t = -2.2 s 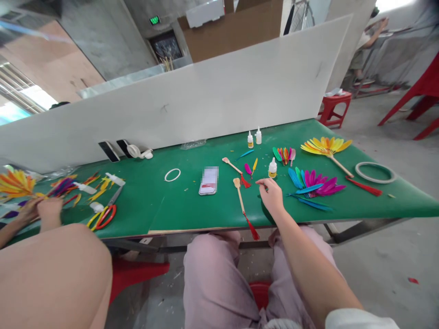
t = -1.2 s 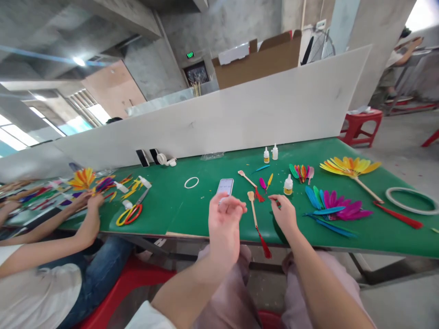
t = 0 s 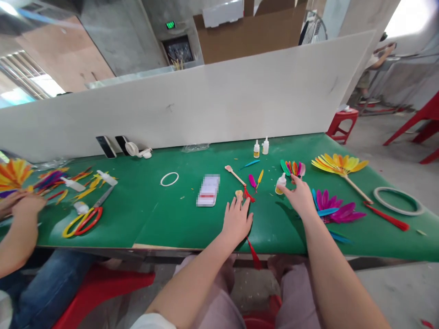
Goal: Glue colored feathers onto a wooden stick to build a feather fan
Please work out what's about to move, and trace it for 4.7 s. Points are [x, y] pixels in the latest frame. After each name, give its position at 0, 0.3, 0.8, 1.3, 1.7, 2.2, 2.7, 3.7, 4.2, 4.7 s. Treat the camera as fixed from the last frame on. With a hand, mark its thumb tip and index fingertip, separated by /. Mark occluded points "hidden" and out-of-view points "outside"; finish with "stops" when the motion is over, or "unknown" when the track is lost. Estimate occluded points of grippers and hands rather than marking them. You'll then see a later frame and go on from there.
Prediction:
small glue bottle with yellow label: [281, 185] [278, 174] [275, 171] stops
blue feather: [327, 212] [327, 212] [327, 212] [327, 212] [327, 212] [308, 208] [282, 184] [279, 185] [270, 183] [269, 182]
blue feather: [339, 238] [339, 238] [339, 238] [339, 238] [339, 238] [312, 209] [292, 183] [284, 185] stops
green feather: hidden hidden hidden hidden hidden hidden [286, 183] [281, 183] [272, 183] [276, 181]
left hand: [251, 213]/[249, 199] [240, 213]/[244, 198] [246, 212]/[248, 200] [255, 212]/[254, 199] [306, 223]/[301, 213] [298, 219]/[294, 217] [281, 203]/[277, 205] [282, 205]/[277, 204] [276, 201]/[272, 201] [274, 199]/[270, 199]
right hand: [280, 184]/[289, 177] [272, 175]/[278, 177] [288, 174]/[297, 165] [330, 231]/[343, 214] [333, 232]/[335, 234] [339, 217]/[341, 210] [281, 186]/[280, 190] [278, 189]/[283, 193] [276, 193]/[276, 195] [273, 195]/[274, 199]

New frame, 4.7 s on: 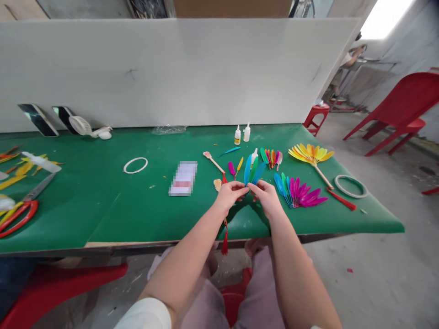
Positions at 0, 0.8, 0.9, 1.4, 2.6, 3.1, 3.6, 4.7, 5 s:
pile of magenta feathers: [305, 194] [305, 194] [305, 194] [305, 194] [285, 191] [275, 190] stops
blue feather: [247, 170] [247, 171] [248, 172] [248, 172] [248, 171] [243, 171] [245, 172] [269, 185] [268, 186]
blue feather: [259, 172] [262, 174] [262, 174] [260, 173] [257, 173] [250, 173] [252, 175] [282, 193] [281, 193]
green feather: [254, 169] [257, 170] [256, 171] [253, 170] [252, 170] [246, 170] [249, 171] [278, 186] [277, 187]
left hand: [251, 187]/[247, 187] [251, 189]/[248, 187] [251, 189]/[247, 187] [253, 191]/[248, 187] [250, 191]/[245, 179] [249, 190]/[246, 187] [254, 192]/[249, 189] [265, 209]/[264, 205] [265, 209]/[264, 205]
right hand: [250, 183]/[250, 188] [252, 182]/[252, 186] [251, 183]/[251, 186] [250, 184]/[252, 189] [275, 214]/[271, 203] [271, 210]/[265, 203] [270, 208]/[265, 202] [267, 201]/[267, 206] [268, 201]/[267, 205]

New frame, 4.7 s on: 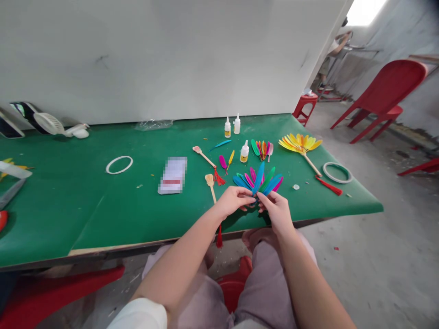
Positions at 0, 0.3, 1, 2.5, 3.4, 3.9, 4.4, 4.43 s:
blue feather: [259, 177] [259, 178] [266, 189] [261, 181] [275, 187] [295, 165] [280, 163] [279, 163]
blue feather: [272, 184] [272, 184] [269, 187] [279, 189] [283, 189] [302, 162] [289, 156] [287, 155]
green feather: [268, 177] [268, 178] [270, 183] [264, 177] [261, 177] [227, 164] [224, 172] [224, 171]
left hand: [257, 201]/[256, 197] [256, 201]/[255, 197] [256, 204]/[258, 200] [255, 198]/[253, 196] [259, 197]/[252, 198] [234, 181]/[227, 172] [235, 183]/[232, 174] [236, 182]/[233, 174]
right hand: [258, 193]/[259, 198] [259, 193]/[259, 197] [265, 192]/[268, 188] [275, 187]/[276, 180] [260, 193]/[260, 196] [283, 170]/[286, 176] [282, 164]/[284, 172] [281, 165]/[283, 172]

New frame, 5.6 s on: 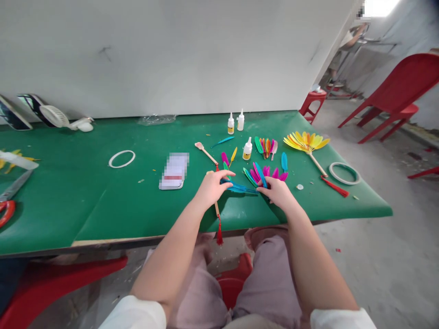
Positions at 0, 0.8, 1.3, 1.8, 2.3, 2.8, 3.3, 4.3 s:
blue feather: [261, 175] [256, 175] [258, 177] [285, 177] [262, 176] [266, 181] [271, 179] [274, 180]
blue feather: [237, 188] [226, 168] [223, 166] [209, 164] [219, 166] [230, 170] [246, 159] [232, 164]
blue feather: [239, 190] [233, 169] [236, 165] [281, 155] [261, 178] hidden hidden hidden
left hand: [232, 184]/[236, 176] [243, 179]/[240, 176] [240, 177]/[240, 178] [231, 169]/[232, 170] [236, 176]/[236, 175] [242, 182]/[242, 182] [254, 172]/[250, 174] [239, 173]/[236, 176]
right hand: [258, 188]/[259, 186] [243, 188]/[243, 189] [240, 185]/[240, 187] [262, 172]/[260, 176] [251, 182]/[250, 185] [259, 189]/[264, 189] [264, 186]/[267, 190] [267, 185]/[269, 185]

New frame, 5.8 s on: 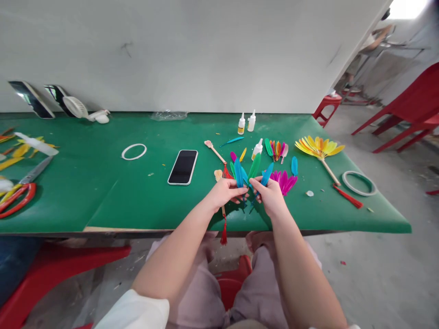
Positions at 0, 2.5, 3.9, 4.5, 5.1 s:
blue feather: [267, 175] [312, 201] [253, 178] stops
blue feather: [238, 174] [199, 166] [206, 169] stops
green feather: [254, 167] [202, 164] [210, 168] stops
left hand: [250, 189]/[248, 189] [213, 179]/[210, 182] [220, 182]/[209, 188] stops
right hand: [250, 178]/[252, 183] [276, 195]/[271, 185] [251, 183]/[256, 189] [250, 182]/[256, 189] [228, 187]/[230, 194]

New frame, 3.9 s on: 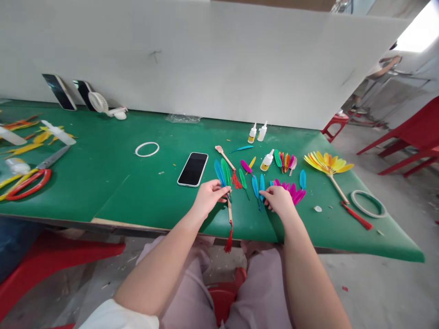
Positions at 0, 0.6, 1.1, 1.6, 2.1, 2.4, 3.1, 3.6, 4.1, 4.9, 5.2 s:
small glue bottle with yellow label: [267, 161] [267, 161] [267, 161] [267, 161] [267, 161] [267, 161] [264, 159] [229, 195] [234, 202] [236, 190] [248, 190]
wooden stick with red tassel: [229, 207] [229, 207] [229, 207] [229, 207] [229, 207] [229, 207] [229, 207] [229, 207] [226, 208] [223, 192] [225, 193]
blue feather: [219, 173] [220, 173] [220, 175] [218, 177] [196, 170] [196, 172] [193, 176] [200, 172] [207, 176] [210, 177] [213, 179]
green feather: [226, 172] [226, 172] [227, 174] [224, 177] [235, 181] [229, 177] stops
left hand: [232, 187]/[221, 192] [232, 187]/[221, 192] [234, 189]/[224, 193] [226, 184]/[224, 187] [209, 176]/[208, 175] [209, 176]/[206, 172] [206, 175]/[208, 174] [207, 178]/[208, 177] [213, 184]/[209, 194] [223, 185]/[225, 189] [228, 188]/[223, 195]
right hand: [261, 192]/[264, 198] [260, 190]/[265, 198] [240, 193]/[240, 200] [228, 201]/[230, 208] [240, 199]/[245, 210] [244, 197]/[251, 210] [260, 157]/[264, 162] [222, 198]/[227, 201] [225, 204]/[229, 206] [219, 195]/[227, 192] [230, 185]/[239, 185]

